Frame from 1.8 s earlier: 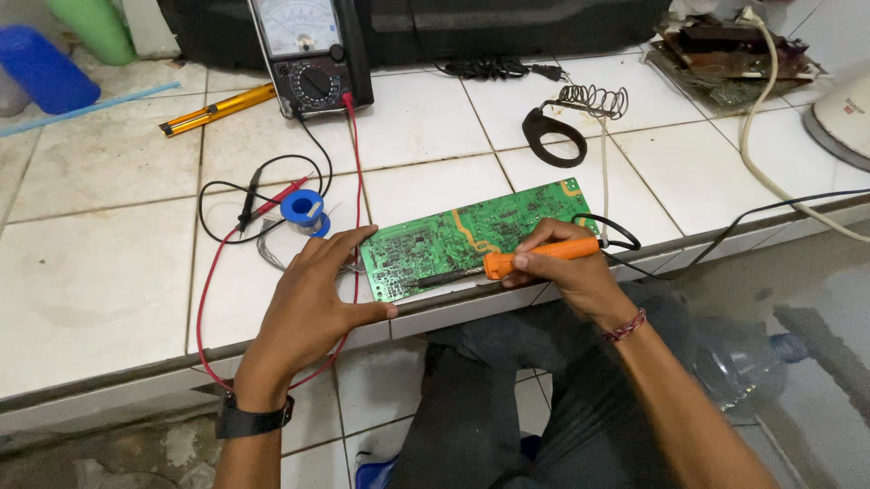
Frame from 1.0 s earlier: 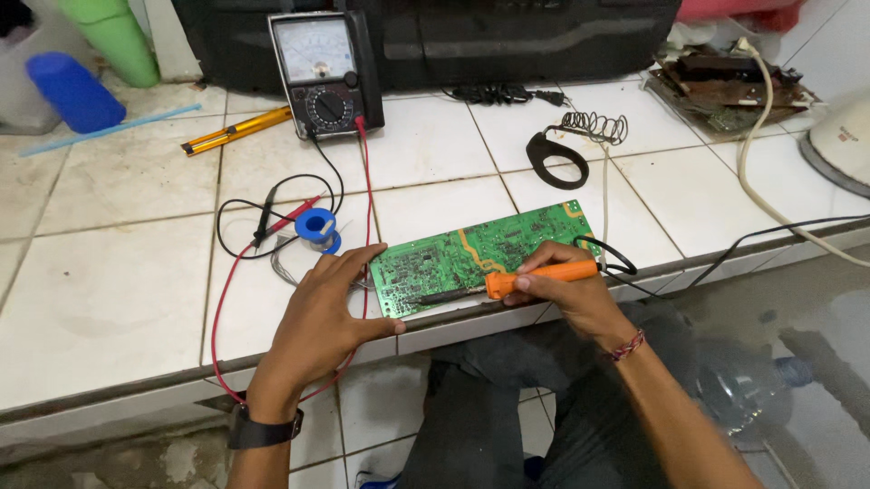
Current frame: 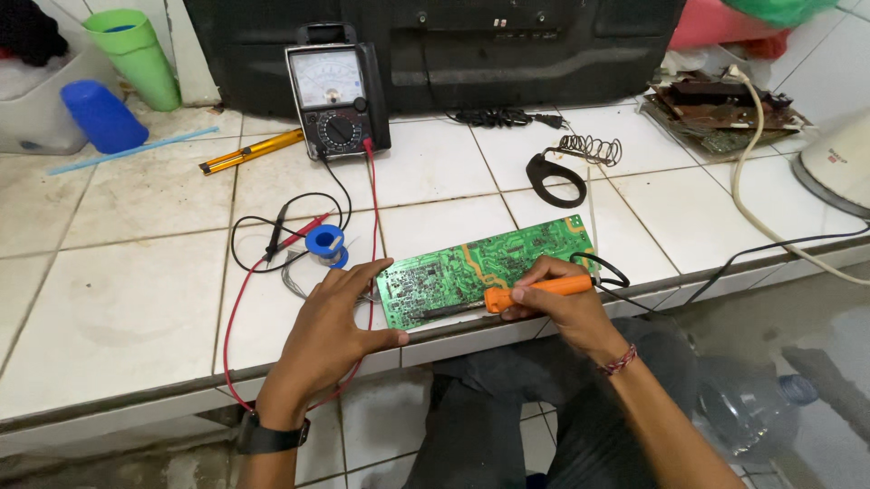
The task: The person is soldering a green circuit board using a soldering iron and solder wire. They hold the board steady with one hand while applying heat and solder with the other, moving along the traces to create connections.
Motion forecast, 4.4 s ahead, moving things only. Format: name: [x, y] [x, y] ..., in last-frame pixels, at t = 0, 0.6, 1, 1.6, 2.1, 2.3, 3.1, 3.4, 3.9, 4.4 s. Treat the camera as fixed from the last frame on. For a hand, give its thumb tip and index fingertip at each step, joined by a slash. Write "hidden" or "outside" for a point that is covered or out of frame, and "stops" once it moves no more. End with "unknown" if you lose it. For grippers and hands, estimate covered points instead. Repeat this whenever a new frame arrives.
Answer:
right hand: [508, 296]/[515, 289] [513, 295]/[520, 289] [522, 288]/[530, 286] [517, 292]/[526, 286] [516, 289]/[525, 286] [517, 288]/[526, 287] [520, 286]/[531, 288] [527, 282]/[536, 283] [524, 280]/[531, 280] [518, 281]/[527, 282]

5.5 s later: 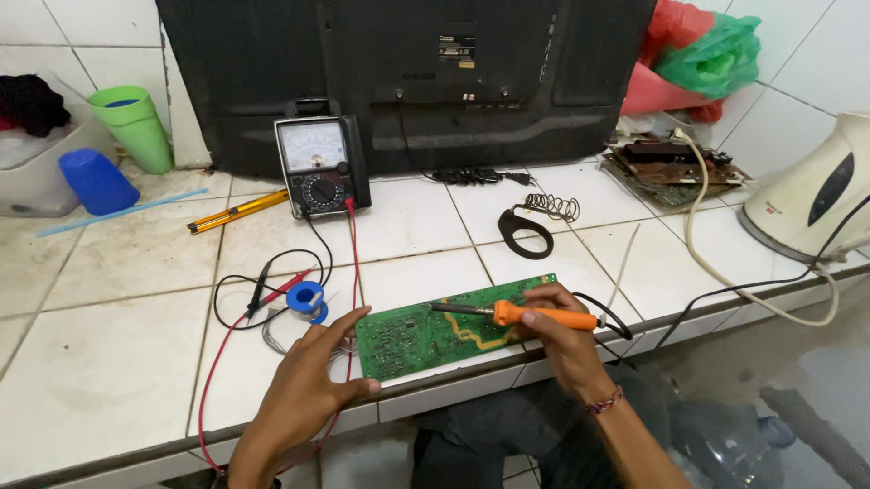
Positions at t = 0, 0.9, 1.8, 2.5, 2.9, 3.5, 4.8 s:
orange-handled soldering iron: [510, 314] [497, 330] [497, 322] [491, 339] [485, 345] stops
right hand: [524, 315]/[525, 298] [511, 334]/[517, 327] [514, 323]/[519, 318] [507, 347]/[518, 346] [501, 349]/[509, 357] [494, 358]/[506, 370] [504, 354]/[511, 361]

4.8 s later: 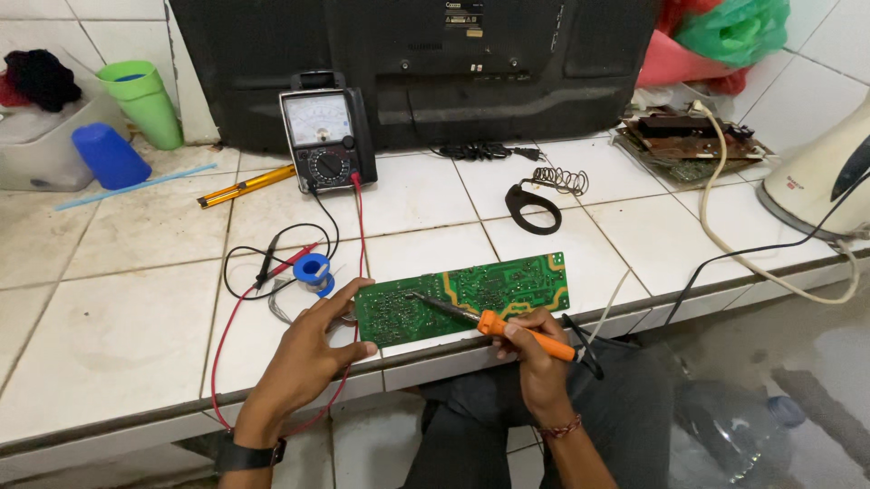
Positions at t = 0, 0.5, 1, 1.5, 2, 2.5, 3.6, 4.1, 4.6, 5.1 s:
orange-handled soldering iron: [492, 325] [496, 323] [537, 292] [560, 277] [548, 284] [542, 290] [546, 302] [539, 322] [533, 327] [533, 325]
right hand: [511, 328]/[518, 335] [514, 323]/[522, 328] [558, 291]/[564, 300] [583, 276]/[589, 289] [572, 281]/[578, 290] [565, 286]/[570, 298] [569, 300]/[571, 315] [562, 325]/[563, 332] [552, 331]/[556, 342] [552, 327]/[558, 340]

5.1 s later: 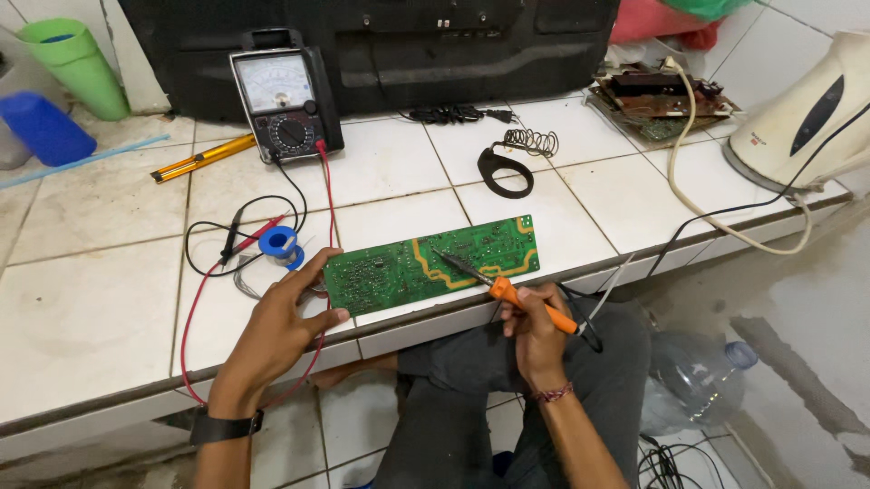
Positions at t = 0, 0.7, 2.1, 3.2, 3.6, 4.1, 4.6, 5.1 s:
orange-handled soldering iron: [503, 289] [496, 293] [486, 304] [497, 290] [494, 288] [493, 287] [495, 283] [506, 279]
right hand: [522, 290]/[527, 302] [512, 302]/[515, 300] [502, 318]/[502, 308] [514, 301]/[511, 295] [508, 300]/[505, 293] [509, 299]/[507, 292] [510, 298]/[506, 286] [522, 289]/[520, 283]

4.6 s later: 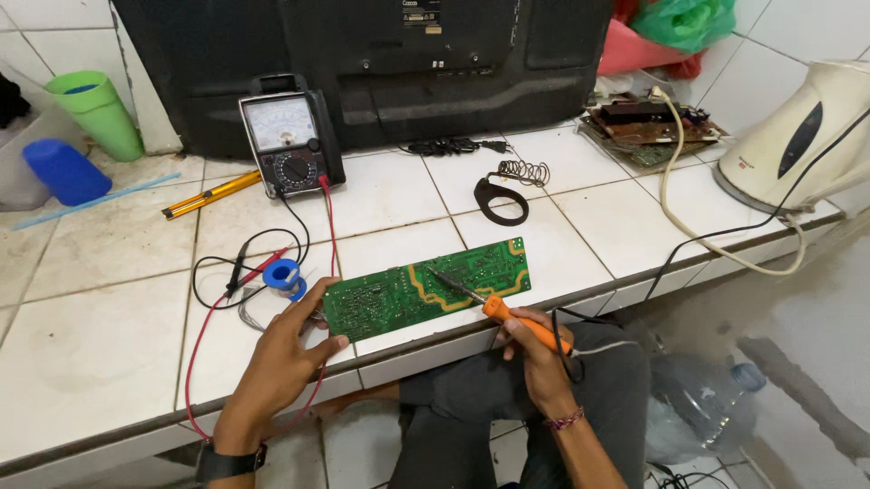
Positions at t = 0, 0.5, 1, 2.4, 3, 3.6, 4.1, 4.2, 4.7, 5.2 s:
orange-handled soldering iron: [496, 308] [507, 304] [501, 301] [498, 297] [491, 296] [530, 273] [518, 291] [521, 296] [514, 296] [503, 304]
left hand: [344, 340]/[338, 281] [345, 341]/[341, 281] [348, 338]/[344, 281] [348, 339]/[344, 281] [348, 339]/[340, 281] [388, 340]/[341, 270] [376, 336]/[358, 278] stops
right hand: [511, 323]/[507, 312] [523, 314]/[521, 308] [517, 313]/[515, 308] [512, 311]/[510, 299] [505, 310]/[500, 300] [547, 282]/[540, 272] [538, 299]/[529, 290] [541, 304]/[531, 297] [533, 304]/[525, 297] [519, 316]/[514, 309]

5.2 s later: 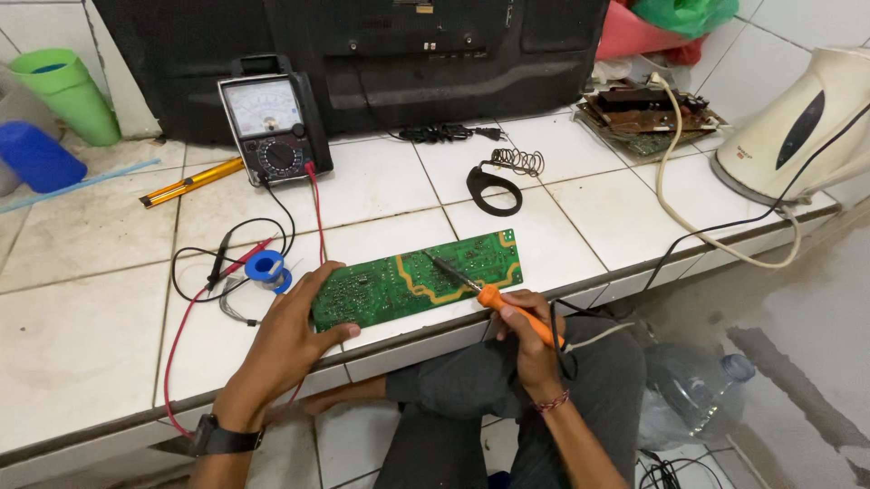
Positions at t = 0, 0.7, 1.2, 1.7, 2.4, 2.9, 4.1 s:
orange-handled soldering iron: [491, 296] [494, 297] [500, 305] [480, 329] [480, 324] [496, 306] [535, 286]
right hand: [507, 308]/[502, 301] [513, 305]/[508, 301] [521, 311]/[515, 309] [489, 347]/[489, 339] [492, 336]/[491, 332] [513, 310]/[510, 312] [559, 299]/[551, 293]

